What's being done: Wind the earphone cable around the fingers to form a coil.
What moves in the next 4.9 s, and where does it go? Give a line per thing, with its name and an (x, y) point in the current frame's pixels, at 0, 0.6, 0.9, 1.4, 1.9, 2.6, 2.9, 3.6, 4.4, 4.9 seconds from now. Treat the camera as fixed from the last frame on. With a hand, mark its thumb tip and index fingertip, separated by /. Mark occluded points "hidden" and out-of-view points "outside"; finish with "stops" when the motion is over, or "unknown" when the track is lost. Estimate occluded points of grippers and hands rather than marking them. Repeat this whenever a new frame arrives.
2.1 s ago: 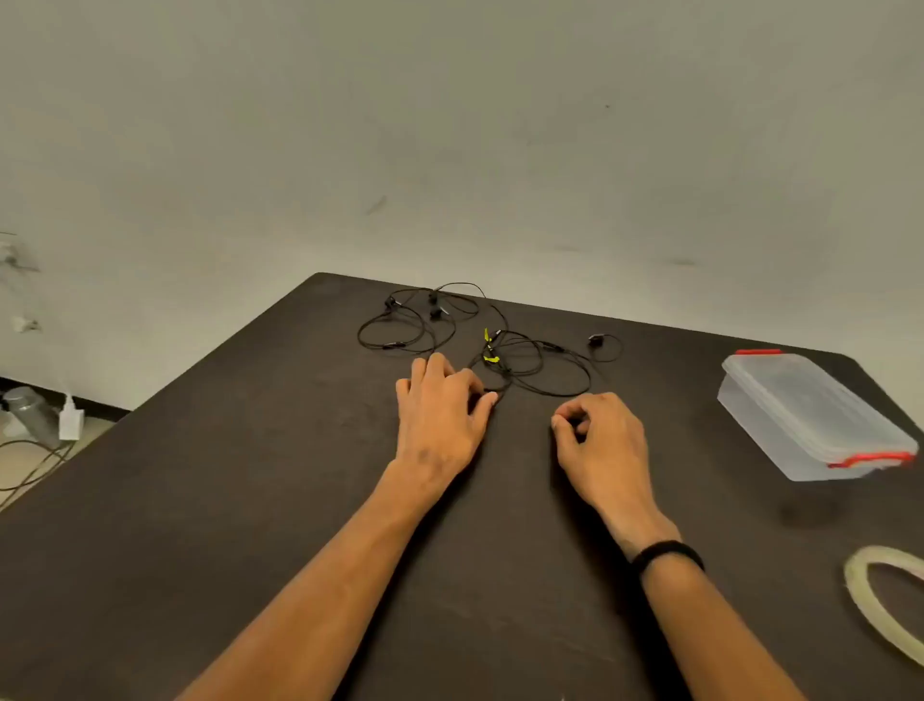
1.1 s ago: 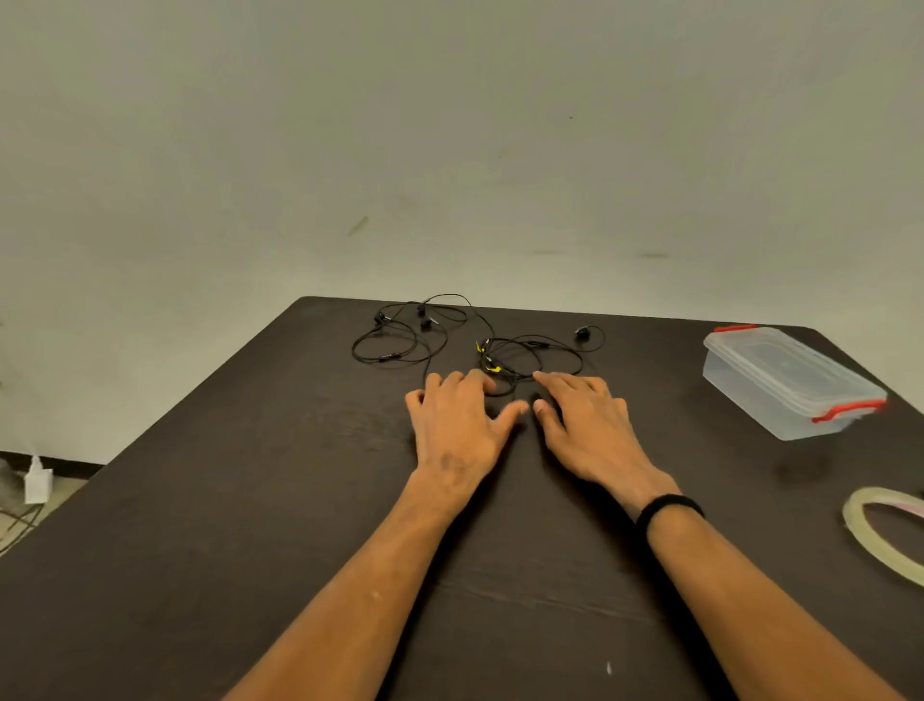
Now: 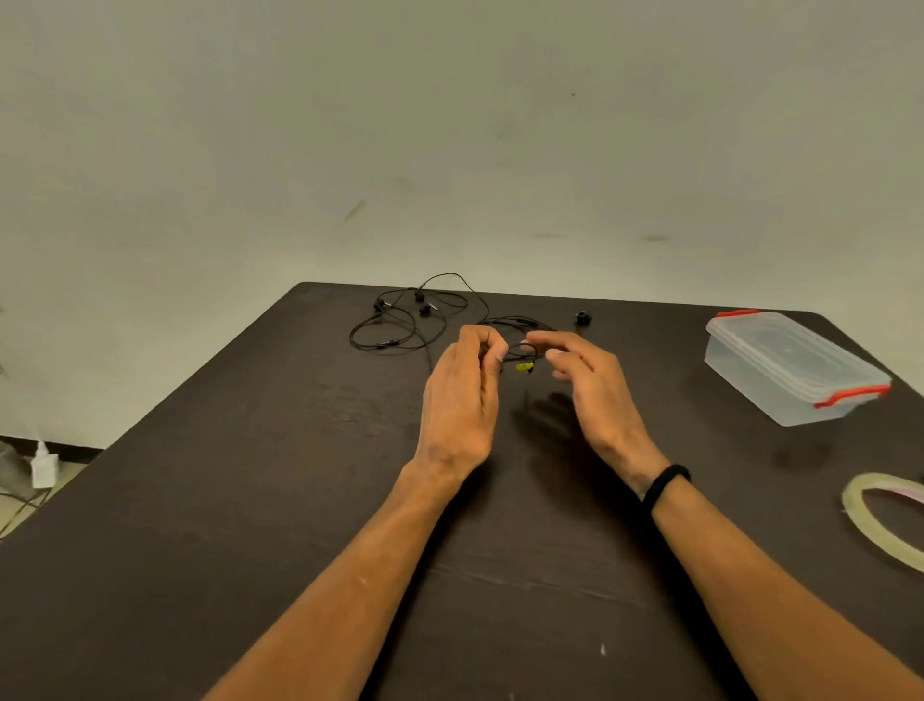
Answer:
black earphones with yellow tag: (419, 337) (427, 338) (431, 334) (429, 335) (437, 336) (500, 354) (479, 364) (495, 370) (518, 368) (526, 376)
left hand: (497, 345)/(499, 353) (547, 369)/(540, 367) (510, 342)/(505, 356) (500, 320)/(485, 359) (515, 331)/(496, 370) (489, 324)/(468, 365) (521, 341)/(480, 388) (501, 335)/(462, 388) (494, 331)/(457, 385) (530, 344)/(488, 395)
right hand: (551, 353)/(525, 337) (579, 372)/(551, 368) (568, 377)/(532, 383) (574, 378)/(545, 374) (570, 376)/(559, 337) (645, 366)/(629, 372) (523, 396)/(505, 362) (600, 372)/(605, 326) (622, 371)/(604, 375) (550, 378)/(535, 387)

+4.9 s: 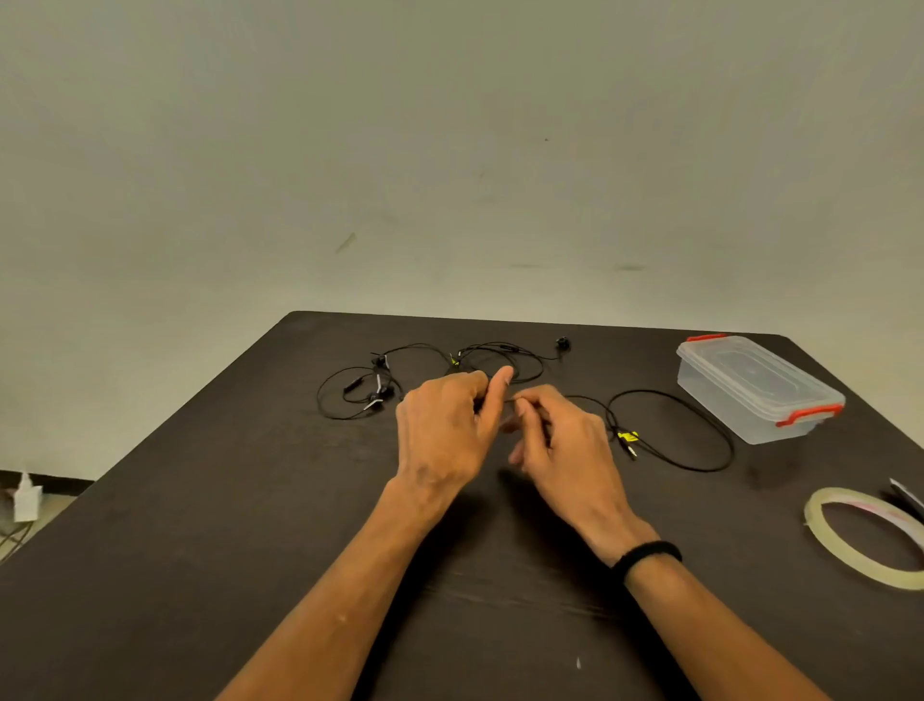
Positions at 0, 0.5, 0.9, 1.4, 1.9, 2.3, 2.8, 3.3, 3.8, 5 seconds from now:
black earphones with yellow tag: (505, 400) (512, 397) (515, 412) (539, 385) (579, 383) (593, 386) (560, 408) (585, 405) (547, 424) (611, 426)
left hand: (506, 371)/(467, 420) (494, 367)/(456, 415) (511, 374)/(477, 420) (493, 360)/(457, 413) (420, 327)/(388, 387) (399, 335)/(383, 395) (505, 394)/(521, 395) (502, 354)/(504, 343) (514, 353)/(498, 404) (559, 391)/(503, 428)
right hand: (526, 403)/(513, 411) (588, 390)/(588, 366) (517, 411)/(501, 418) (592, 381)/(574, 388) (636, 394)/(624, 387) (642, 400)/(633, 391) (532, 375)/(508, 411) (557, 373)/(536, 393) (533, 359)/(525, 380) (666, 351)/(634, 347)

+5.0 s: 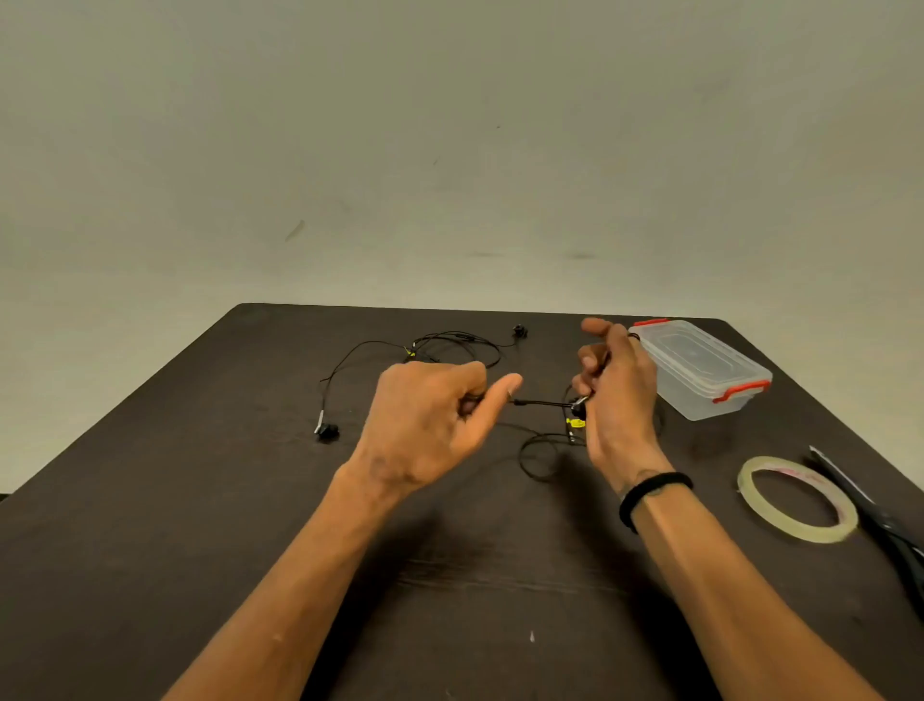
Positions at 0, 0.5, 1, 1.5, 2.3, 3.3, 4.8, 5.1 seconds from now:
black earphones with yellow tag: (563, 408) (485, 428) (492, 416) (568, 384) (454, 445) (566, 378) (522, 397) (564, 370)
left hand: (511, 375)/(457, 414) (425, 306)/(396, 373) (470, 387)/(473, 402) (535, 393)/(482, 429) (413, 310)/(388, 374) (531, 392)/(481, 433) (492, 376)/(482, 418) (528, 391)/(481, 439)
right hand: (614, 334)/(584, 331) (484, 349)/(486, 429) (526, 317)/(494, 354) (646, 285)/(574, 315) (473, 341)/(452, 447) (670, 292)/(575, 322) (613, 284)/(541, 353) (695, 289)/(598, 328)

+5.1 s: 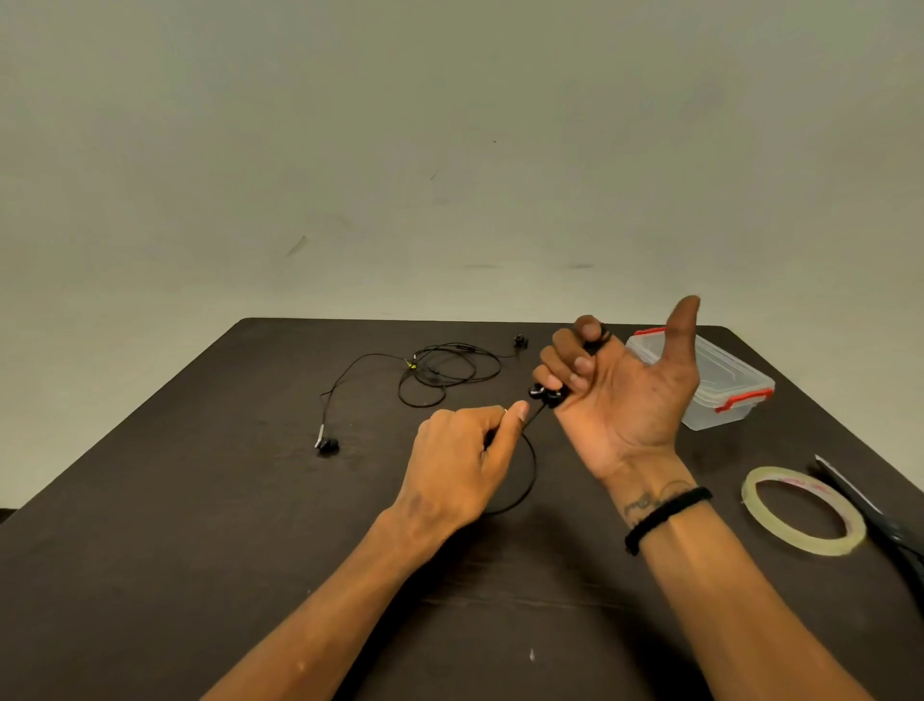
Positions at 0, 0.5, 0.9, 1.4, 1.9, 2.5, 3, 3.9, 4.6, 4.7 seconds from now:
black earphones with yellow tag: (560, 383) (543, 410) (478, 438) (466, 443) (543, 379) (559, 383) (496, 453) (545, 401) (564, 373) (577, 372)
left hand: (525, 404)/(479, 453) (495, 373)/(466, 424) (437, 336)/(416, 398) (419, 334)/(403, 399) (505, 405)/(478, 455) (540, 426)/(499, 444) (496, 363)/(467, 391) (484, 381)/(486, 406) (529, 418)/(535, 455) (549, 443)/(534, 471)
right hand: (689, 301)/(593, 341) (560, 324)/(530, 389) (465, 376)/(469, 449) (506, 331)/(459, 438) (652, 296)/(541, 340) (625, 312)/(535, 360) (511, 356)/(488, 472) (605, 315)/(578, 393) (648, 301)/(566, 348) (662, 301)/(573, 343)

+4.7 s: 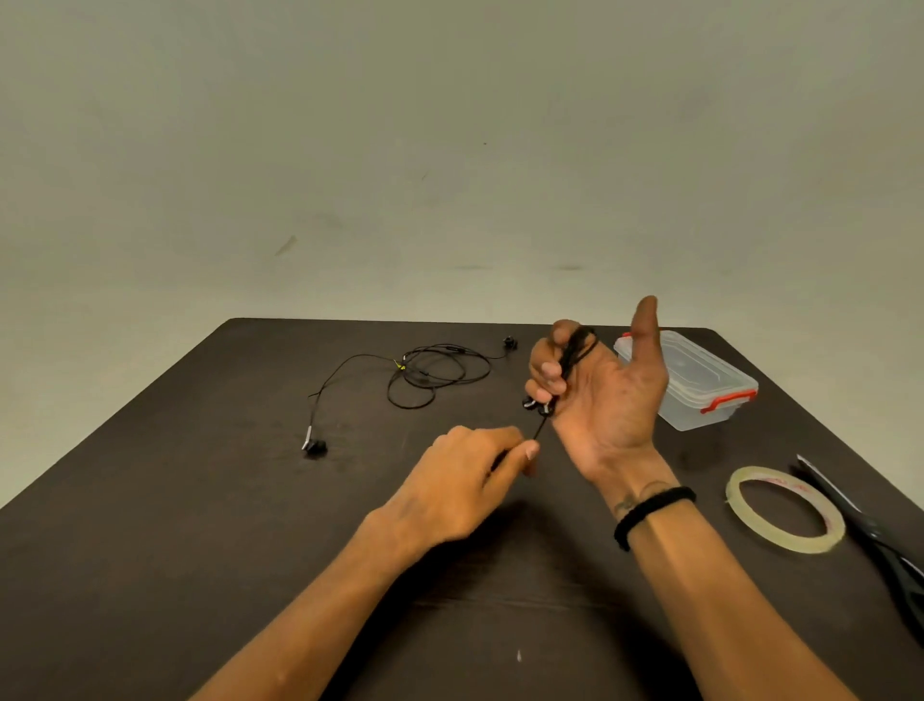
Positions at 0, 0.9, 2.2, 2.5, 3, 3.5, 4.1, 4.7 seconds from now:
black earphones with yellow tag: (563, 373) (525, 424) (482, 427) (476, 436) (477, 437) (480, 424) (471, 434) (462, 437)
left hand: (536, 444)/(521, 472) (496, 401)/(498, 403) (470, 397)/(468, 388) (471, 411)/(464, 399) (473, 404)/(468, 403) (467, 406)/(464, 407) (465, 405)/(464, 401) (460, 398)/(469, 396)
right hand: (646, 303)/(559, 345) (537, 332)/(527, 424) (483, 387)/(482, 426) (488, 398)/(468, 423) (484, 396)/(478, 398) (496, 380)/(493, 370) (480, 412)/(479, 404) (466, 408)/(482, 407)

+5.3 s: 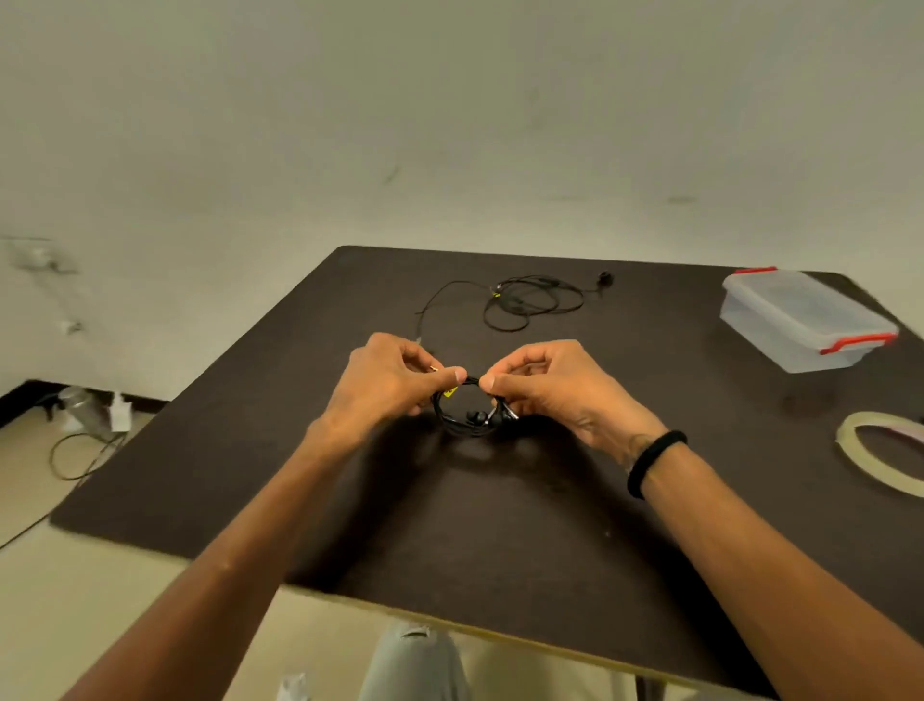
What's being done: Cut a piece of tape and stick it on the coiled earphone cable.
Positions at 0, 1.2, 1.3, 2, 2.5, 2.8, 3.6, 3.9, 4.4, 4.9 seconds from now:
black earphones with yellow tag: (469, 406) (400, 434) stops
roll of clear tape: (886, 452) (886, 452) (886, 452) (886, 452) (885, 461) (892, 457) outside stops
black scissors: outside outside outside outside (838, 404) (850, 409) (898, 495) (878, 474) (872, 470) (852, 491)
left hand: (464, 369)/(443, 380) (832, 459)/(796, 413) (852, 457)/(815, 406) (834, 433)/(831, 434) (824, 455)/(816, 458) (788, 430)/(783, 439) (768, 418)/(765, 424) stops
right hand: (486, 387)/(493, 385) outside outside outside (870, 492)/(915, 443) (882, 490)/outside outside outside outside (906, 520)/(910, 553)

